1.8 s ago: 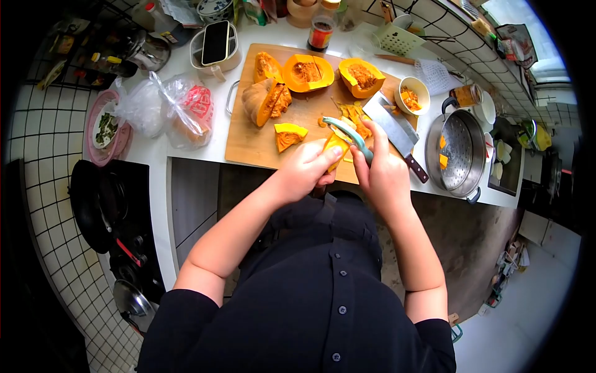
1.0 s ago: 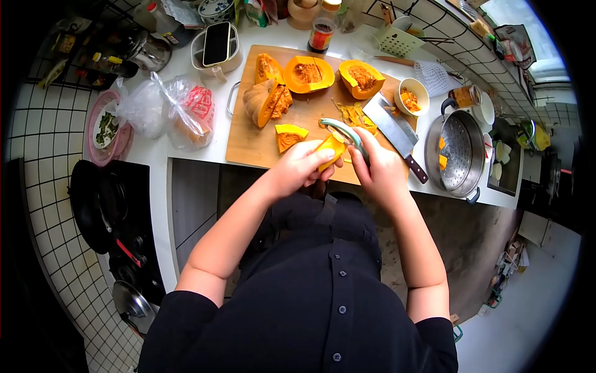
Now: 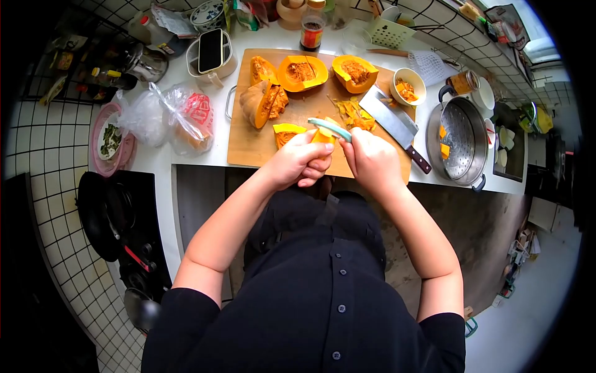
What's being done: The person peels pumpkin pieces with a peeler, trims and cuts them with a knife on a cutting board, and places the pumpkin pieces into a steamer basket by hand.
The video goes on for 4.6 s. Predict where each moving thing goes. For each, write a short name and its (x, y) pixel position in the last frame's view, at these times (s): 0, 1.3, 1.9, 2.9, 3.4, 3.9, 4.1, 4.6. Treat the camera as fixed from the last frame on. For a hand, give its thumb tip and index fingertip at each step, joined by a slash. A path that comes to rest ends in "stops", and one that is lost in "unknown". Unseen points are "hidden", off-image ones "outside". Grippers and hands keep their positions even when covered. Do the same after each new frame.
light blue vegetable peeler: (332, 129) (339, 139) (338, 145) (334, 143) (330, 131) (372, 109) (360, 116) (333, 145)
peeled pumpkin slice: (321, 142) (326, 151) (325, 151) (324, 146) (318, 142) (332, 152) (313, 141) (320, 149)
left hand: (332, 146)/(325, 150) (340, 162)/(333, 158) (336, 159)/(328, 152) (333, 153)/(323, 158) (330, 146)/(324, 149) (344, 165)/(343, 158) (321, 148)/(319, 153) (324, 157)/(326, 166)
right hand: (341, 142)/(355, 145) (348, 153)/(359, 154) (347, 164)/(359, 164) (343, 160)/(356, 159) (335, 149)/(348, 148) (373, 124)/(378, 132) (361, 137)/(366, 139) (342, 162)/(357, 159)

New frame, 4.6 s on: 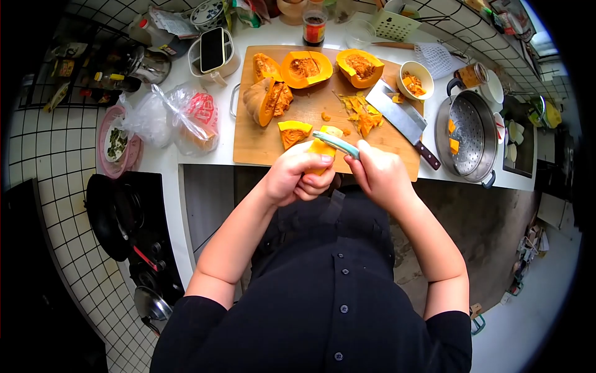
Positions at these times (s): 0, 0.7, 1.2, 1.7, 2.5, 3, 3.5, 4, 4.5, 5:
light blue vegetable peeler: (337, 144) (368, 120) (341, 138) (332, 136) (330, 137) (367, 114) (355, 130) (351, 143) (359, 131) (332, 130)
peeled pumpkin slice: (322, 149) (321, 148) (329, 154) (320, 150) (316, 152) (312, 145) (314, 143) (299, 143) (296, 134) (292, 137)
left hand: (326, 157)/(329, 167) (326, 160)/(326, 166) (337, 161)/(323, 170) (328, 160)/(319, 166) (325, 165)/(316, 169) (323, 160)/(317, 158) (317, 157)/(322, 158) (299, 147)/(309, 154) (294, 139)/(307, 139) (296, 150)/(291, 132)
right hand: (347, 161)/(362, 159) (368, 143)/(379, 144) (349, 154)/(364, 152) (339, 149)/(353, 148) (338, 149)/(353, 149) (367, 131)/(378, 132) (351, 149)/(352, 147) (352, 130)/(346, 123) (349, 127)/(356, 123) (315, 137)/(325, 123)

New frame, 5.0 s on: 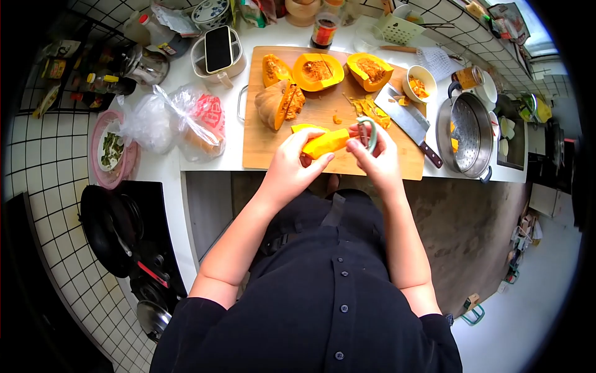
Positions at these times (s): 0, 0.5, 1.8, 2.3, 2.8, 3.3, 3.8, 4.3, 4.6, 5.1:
cleaver with dark wooden handle: (407, 119) (407, 119) (401, 117) (416, 129) (381, 137) (409, 131) (431, 139) (428, 140) (424, 141) (436, 146)
peeled pumpkin slice: (326, 143) (325, 147) (336, 147) (342, 146) (342, 144) (356, 140) stops
left hand: (327, 155)/(321, 137) (319, 152)/(318, 150) (331, 158)/(323, 146) (336, 158)/(330, 150) (333, 156)/(328, 146) (410, 134)/(411, 127) (412, 100)/(426, 117) (410, 106)/(417, 115) (410, 106)/(420, 113) (398, 89)/(406, 101)
right hand: (347, 142)/(352, 128) (364, 148)/(369, 139) (422, 147)/(428, 132) (423, 163)/(425, 150) (395, 173)/(392, 179) (416, 165)/(413, 177) (442, 170)/(439, 194) (442, 171)/(439, 196) (441, 171)/(439, 196) (446, 174)/(443, 198)

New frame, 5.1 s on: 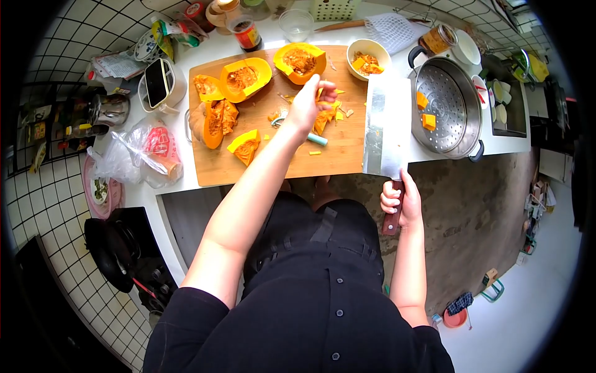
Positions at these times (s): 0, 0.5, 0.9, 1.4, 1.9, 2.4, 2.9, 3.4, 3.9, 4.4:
cleaver with dark wooden handle: (387, 132) (334, 145) (288, 158) (271, 157) (274, 155) (278, 155) (357, 138) (375, 117) (380, 106) (384, 99)
peeled pumpkin slice: (274, 149) (274, 149) (276, 150) (277, 148) (279, 148) (275, 152) (293, 149) (312, 146) (334, 142) (380, 127)
small peeled pumpkin end piece: hidden hidden hidden hidden hidden (286, 143) (286, 143) (287, 137) (343, 133) (434, 106)
left hand: (316, 78)/(335, 87) (278, 144)/(273, 133) (275, 159)/(266, 152) (276, 160)/(267, 157) (276, 159)/(267, 155) (278, 158)/(268, 155) (289, 151)/(271, 137) (293, 142)/(279, 136) (351, 138)/(337, 135) (441, 112)/(436, 99)
right hand: (406, 165)/(403, 195) (361, 183)/(349, 181) (325, 191)/(320, 181) (309, 191)/(308, 179) (305, 186)/(308, 177) (309, 185)/(310, 176) (383, 175)/(384, 161) (385, 152)/(389, 136) (386, 146)/(386, 131) (385, 146)/(386, 138)

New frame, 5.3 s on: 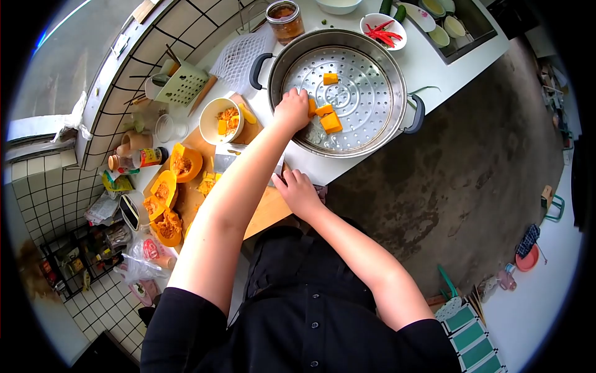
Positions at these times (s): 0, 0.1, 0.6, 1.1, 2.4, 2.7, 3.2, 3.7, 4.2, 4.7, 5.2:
cleaver with dark wooden handle: (229, 161) (229, 161) (261, 170) (191, 214) (184, 251) (189, 244) (180, 242) (191, 232) (266, 212) (385, 195) (400, 194)
peeled pumpkin chunk: (311, 107) (311, 107) (254, 136) (212, 234) (214, 231) (217, 232) (214, 235) (221, 221) (260, 193) (305, 104) (313, 75)
left hand: (307, 118)/(303, 97) (306, 116)/(303, 95) (263, 150)/(250, 127) (221, 235)/(208, 235) (221, 235)/(209, 234) (223, 236)/(211, 235) (221, 237)/(206, 235) (195, 210)/(209, 199) (249, 182)/(268, 178) (304, 93)/(303, 96) (320, 123)/(313, 108)
right hand: (286, 189)/(277, 175) (286, 189)/(277, 175) (284, 190)/(276, 171) (247, 224)/(245, 209) (225, 249)/(237, 243) (228, 242)/(242, 241) (229, 238)/(248, 249) (258, 217)/(277, 251) (335, 211)/(315, 243) (414, 212)/(394, 245) (418, 217)/(399, 250)

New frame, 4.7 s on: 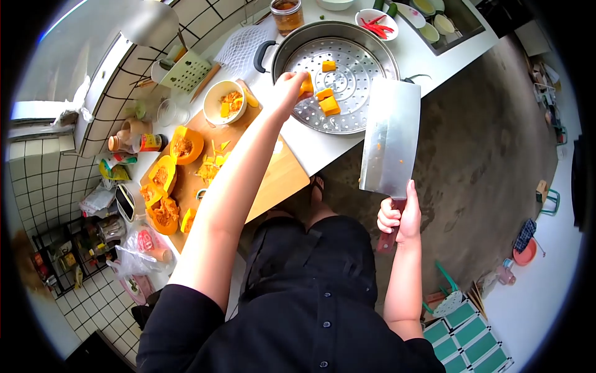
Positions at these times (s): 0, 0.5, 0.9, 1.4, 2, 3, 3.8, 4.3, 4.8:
cleaver with dark wooden handle: (390, 143) (398, 148) (396, 146) (294, 144) (207, 215) (207, 217) (201, 210) (210, 190) (247, 163)
peeled pumpkin chunk: (306, 85) (313, 63) stops
peeled pumpkin chunk: (330, 106) (330, 106) (336, 106) (224, 190) (217, 212) (211, 214) (213, 215) (208, 221) (208, 214)
left hand: (306, 72)/(305, 77) (320, 104)/(313, 91) (335, 113)/(327, 96) (221, 189)/(225, 181) (217, 218)/(214, 217) (216, 219)/(209, 217) (221, 218)/(208, 215) (208, 218)/(204, 214) (218, 207)/(209, 210)
right hand: (416, 177)/(400, 212) (420, 183)/(404, 218) (418, 183)/(403, 218) (333, 167)/(339, 206) (230, 221)/(251, 233) (227, 229)/(240, 226) (220, 221)/(235, 221) (236, 204)/(254, 221) (279, 186)/(290, 209)

